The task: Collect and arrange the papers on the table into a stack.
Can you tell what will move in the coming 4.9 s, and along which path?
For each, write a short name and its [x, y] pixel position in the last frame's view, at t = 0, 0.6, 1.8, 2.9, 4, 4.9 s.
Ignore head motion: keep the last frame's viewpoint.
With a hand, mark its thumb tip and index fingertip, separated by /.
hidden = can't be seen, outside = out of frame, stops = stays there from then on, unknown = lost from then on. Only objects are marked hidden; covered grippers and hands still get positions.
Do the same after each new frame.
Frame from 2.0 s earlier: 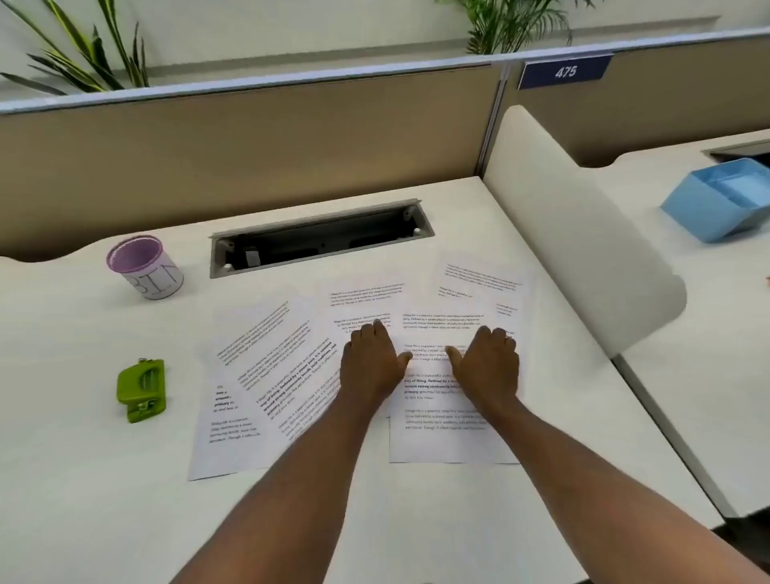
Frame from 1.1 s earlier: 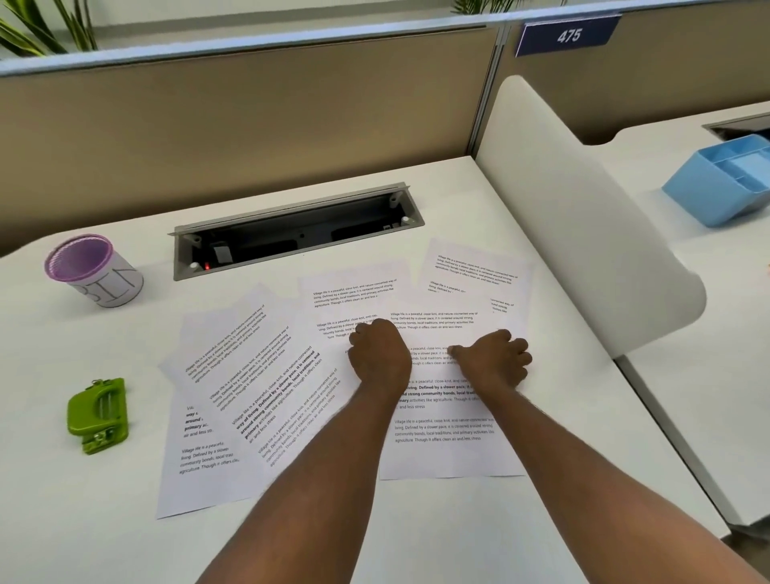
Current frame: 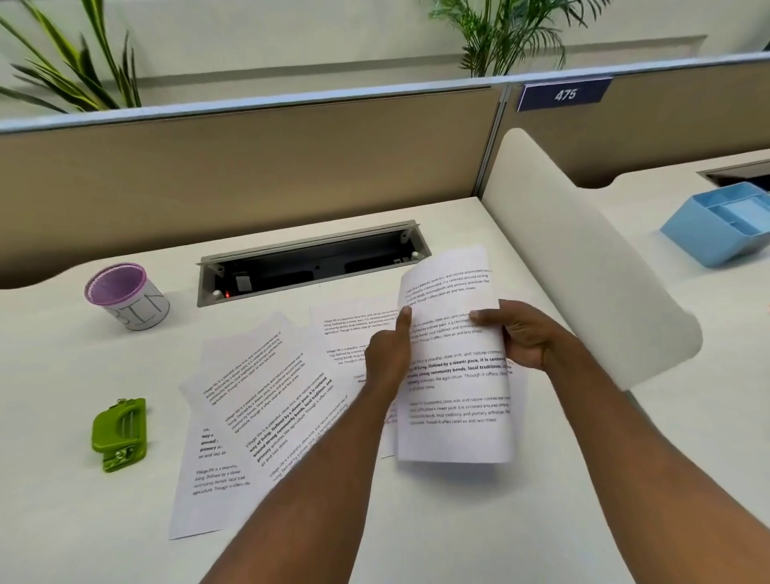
stack of printed white papers: [455, 359] [362, 366] [286, 386] [290, 321] [327, 283] [488, 353]
left hand: [410, 305]/[413, 346] [314, 344]/[316, 362] [250, 357]/[243, 348] [244, 331]/[242, 330] [284, 302]/[280, 301] [453, 340]/[437, 318]
right hand: [468, 319]/[455, 312] [409, 334]/[405, 333] [313, 354]/[328, 338] [339, 327]/[340, 320] [371, 311]/[373, 297] [507, 362]/[528, 361]

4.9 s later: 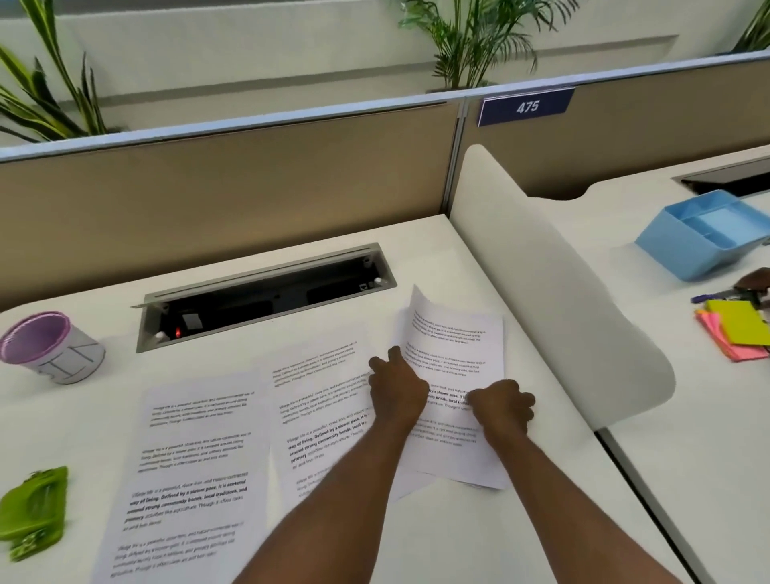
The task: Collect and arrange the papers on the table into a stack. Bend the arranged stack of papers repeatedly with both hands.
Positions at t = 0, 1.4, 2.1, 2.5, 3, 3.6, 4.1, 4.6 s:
stack of printed white papers: [452, 391] [359, 413] [277, 388] [216, 480] [206, 459] [239, 374] [241, 366] [243, 359]
left hand: [414, 380]/[397, 354] [331, 419]/[313, 412] [221, 375]/[227, 377] [158, 469]/[135, 463] [165, 436]/[162, 433] [177, 405]/[176, 397] [144, 337]/[88, 313] [147, 344]/[136, 365]
right hand: [474, 401]/[497, 397] [373, 406]/[385, 395] [297, 386]/[295, 365] [253, 467]/[279, 447] [244, 443]/[257, 431] [286, 398]/[288, 378] [314, 353]/[313, 357] [330, 336]/[325, 340]

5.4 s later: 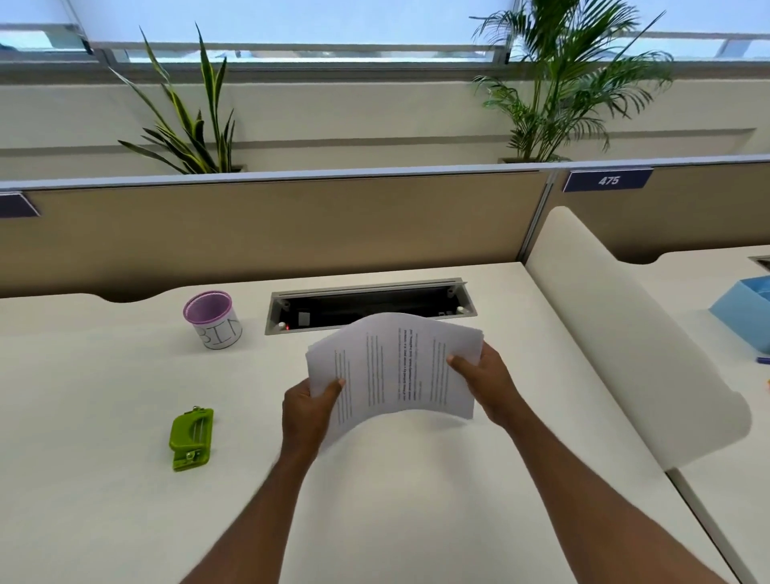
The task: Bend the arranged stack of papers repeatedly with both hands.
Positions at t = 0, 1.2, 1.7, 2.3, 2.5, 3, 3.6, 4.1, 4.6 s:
stack of printed white papers: [395, 367] [411, 352] [400, 338] [403, 344] [402, 344] [400, 342] [412, 327] [395, 326] [395, 337]
left hand: [343, 378]/[339, 385] [356, 346]/[352, 345] [366, 324]/[367, 327] [361, 353]/[363, 353] [361, 360]/[360, 362] [363, 348]/[360, 347] [350, 292]/[349, 280] [344, 282]/[343, 290] [326, 339]/[325, 342]
right hand: [448, 355]/[447, 348] [465, 307]/[462, 317] [476, 298]/[478, 301] [432, 353]/[429, 338] [433, 355]/[428, 347] [439, 347]/[433, 349] [452, 307]/[442, 314] [471, 320]/[470, 322] [473, 312]/[466, 306]

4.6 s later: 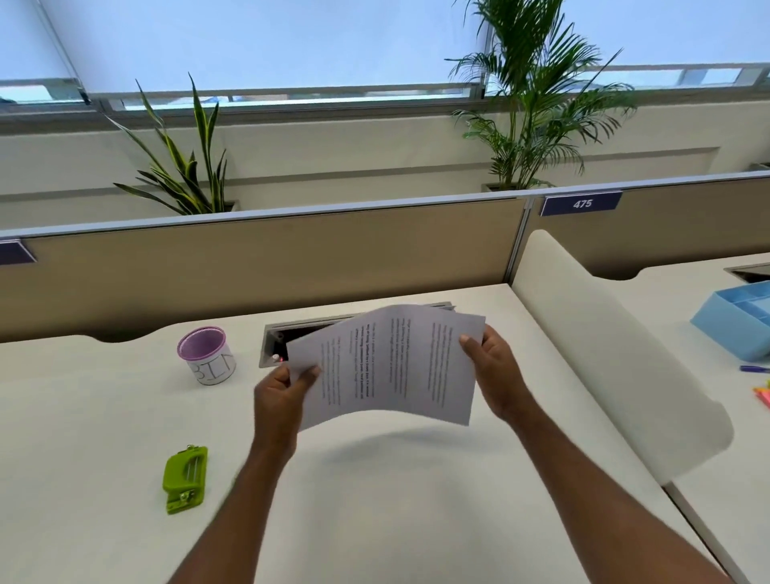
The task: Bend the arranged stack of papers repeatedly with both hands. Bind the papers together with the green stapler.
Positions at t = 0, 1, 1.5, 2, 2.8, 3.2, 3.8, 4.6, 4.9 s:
stack of printed white papers: [385, 364] [394, 390] [395, 374] [389, 370] [389, 396] [397, 430] [398, 431] [404, 447] [396, 452]
green hole punch (stapler): [185, 478] [185, 478] [185, 478] [185, 478] [185, 478] [184, 457] [220, 450] [325, 434] [323, 434]
left hand: [319, 369]/[318, 372] [317, 377]/[313, 372] [372, 362]/[373, 368] [351, 369]/[356, 363] [344, 378]/[343, 395] [191, 461]/[176, 474] [222, 450]/[216, 463] [323, 429]/[319, 449] [322, 428]/[318, 454]
right hand: [459, 336]/[452, 330] [464, 347]/[451, 357] [434, 323]/[428, 326] [429, 366]/[422, 352] [430, 382]/[421, 381] [431, 418]/[427, 416] [429, 419]/[424, 416] [435, 430]/[431, 429] [427, 433]/[423, 434]

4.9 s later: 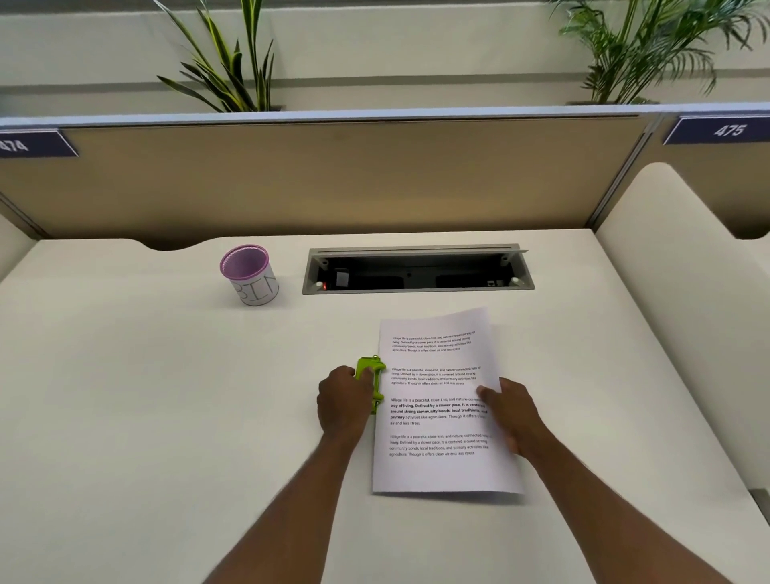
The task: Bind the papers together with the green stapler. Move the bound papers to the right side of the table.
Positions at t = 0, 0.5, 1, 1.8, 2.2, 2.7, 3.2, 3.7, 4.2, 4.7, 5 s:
stack of printed white papers: [440, 403] [429, 398] [430, 397] [430, 398] [436, 393] [494, 371] [564, 369] [569, 364] stops
left hand: [365, 369]/[359, 395] [369, 368]/[357, 396] [375, 372]/[358, 392] [374, 363]/[358, 388] [375, 375]/[359, 392] [425, 340]/[409, 342] [505, 354]/[508, 367] [514, 351]/[508, 358] [510, 345]/[483, 334] [407, 365]/[388, 347] [371, 366]/[353, 368]
right hand: [478, 389]/[473, 389] [468, 386]/[464, 383] [469, 385]/[464, 381] [468, 384]/[462, 378] [474, 385]/[469, 379] [533, 365]/[528, 359] [612, 350]/[616, 331] [614, 349]/[617, 330] [554, 342]/[579, 327] [440, 360]/[458, 341] [404, 376]/[422, 357]

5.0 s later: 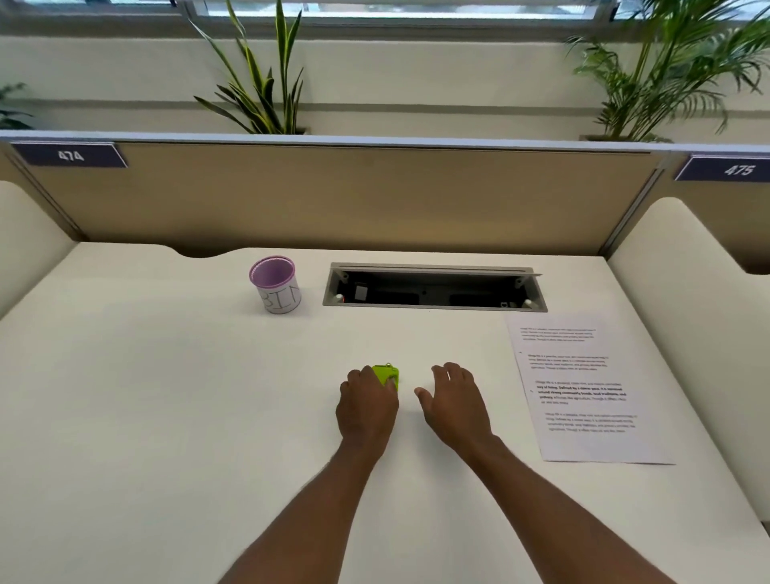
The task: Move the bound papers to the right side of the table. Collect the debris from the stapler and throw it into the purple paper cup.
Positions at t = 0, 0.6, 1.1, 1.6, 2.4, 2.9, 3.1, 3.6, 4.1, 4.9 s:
green hole punch (stapler): [385, 380] [388, 384] [391, 387] [335, 382] [289, 364] [278, 379] stops
left hand: [389, 376]/[371, 378] [387, 370]/[374, 382] [392, 374]/[380, 385] [335, 370]/[318, 380] [297, 367]/[279, 353] [384, 414]/[381, 396] [386, 409]/[381, 393] [389, 409]/[389, 401] [385, 423]/[384, 425] [255, 265]/[257, 267]
right hand: [420, 387]/[437, 371] [428, 395]/[445, 381] [423, 396]/[441, 374] [427, 395]/[443, 378] [429, 391]/[436, 378] [396, 373]/[393, 372] [398, 371]/[395, 378] [410, 378]/[412, 389] [413, 381]/[415, 391] [282, 258]/[282, 267]

